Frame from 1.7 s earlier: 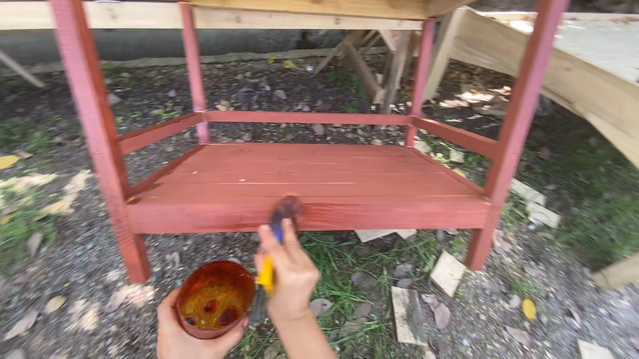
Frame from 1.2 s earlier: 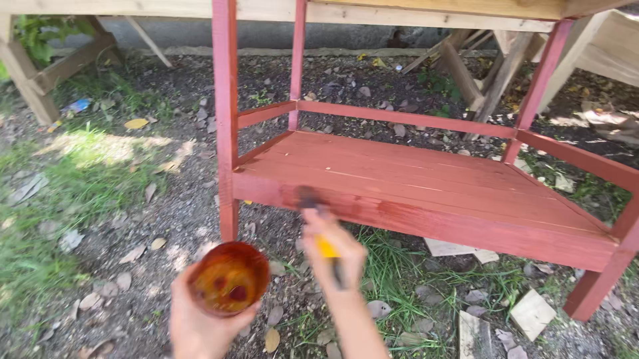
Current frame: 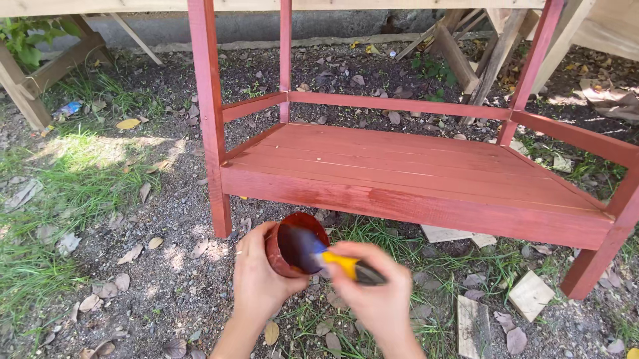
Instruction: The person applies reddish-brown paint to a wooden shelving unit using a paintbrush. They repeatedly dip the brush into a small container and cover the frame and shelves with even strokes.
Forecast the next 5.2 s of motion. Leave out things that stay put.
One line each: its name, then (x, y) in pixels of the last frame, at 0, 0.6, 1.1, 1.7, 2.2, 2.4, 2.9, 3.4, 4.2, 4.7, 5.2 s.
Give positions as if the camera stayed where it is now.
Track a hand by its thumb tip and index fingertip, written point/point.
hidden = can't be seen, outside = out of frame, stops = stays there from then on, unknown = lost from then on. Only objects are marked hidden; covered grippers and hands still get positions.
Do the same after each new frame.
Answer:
small red paint cup: (297, 244) (295, 243) (350, 257) (470, 291) (473, 297) (437, 285) (317, 261) (289, 260) (287, 268) (225, 279) (258, 264)
paintbrush with blue, yellow and black handle: (327, 258) (353, 224) (431, 242) outside outside (578, 273) (427, 251) (394, 264) (392, 241) (250, 219) (404, 242)
left hand: (307, 277)/(274, 224) (310, 273)/(269, 227) (364, 290)/(328, 236) (477, 335)/(446, 254) (483, 343)/(449, 258) (453, 330)/(415, 252) (341, 290)/(295, 242) (316, 285)/(268, 243) (313, 294)/(268, 251) (254, 301)/(201, 269) (282, 287)/(235, 249)
right hand: (332, 267)/(334, 253) (367, 239)/(372, 234) (441, 256)/(449, 251) outside (617, 304)/outside (555, 280)/(584, 271) (411, 260)/(423, 247) (393, 274)/(394, 264) (377, 249)/(383, 240) (246, 230)/(245, 219) (407, 252)/(406, 242)

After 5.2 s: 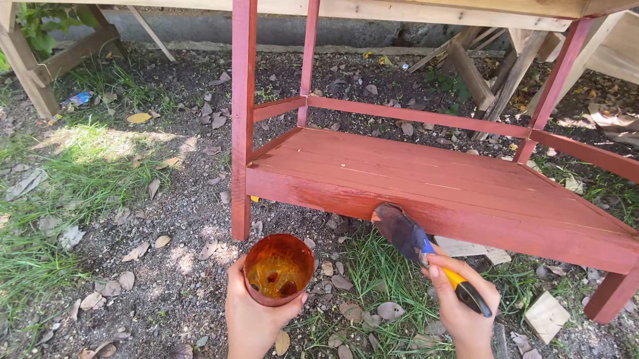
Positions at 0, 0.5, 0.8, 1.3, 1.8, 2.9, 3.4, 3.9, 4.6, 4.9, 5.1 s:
small red paint cup: (279, 269) (279, 270) (292, 268) (287, 258) (246, 265) (235, 264) (292, 260) (376, 270) (476, 306) (475, 310) (444, 298)
paintbrush with blue, yellow and black handle: (429, 255) (429, 225) (393, 211) (459, 236) (311, 202) (308, 221) (366, 233) (522, 278) outside outside (624, 295)
left hand: (303, 295)/(255, 252) (306, 295)/(255, 254) (317, 294)/(268, 251) (312, 282)/(261, 244) (273, 287)/(222, 255) (264, 281)/(206, 254) (319, 282)/(267, 245) (396, 303)/(350, 248) (489, 349)/(449, 266) (491, 356)/(446, 271) (463, 344)/(417, 264)
right hand: (433, 265)/(431, 256) (440, 224)/(438, 220) (398, 210)/(397, 204) (468, 234)/(466, 229) (312, 210)/(311, 201) (308, 231)/(303, 221) (367, 242)/(366, 233) (528, 285)/(532, 277) outside outside (598, 299)/(613, 291)

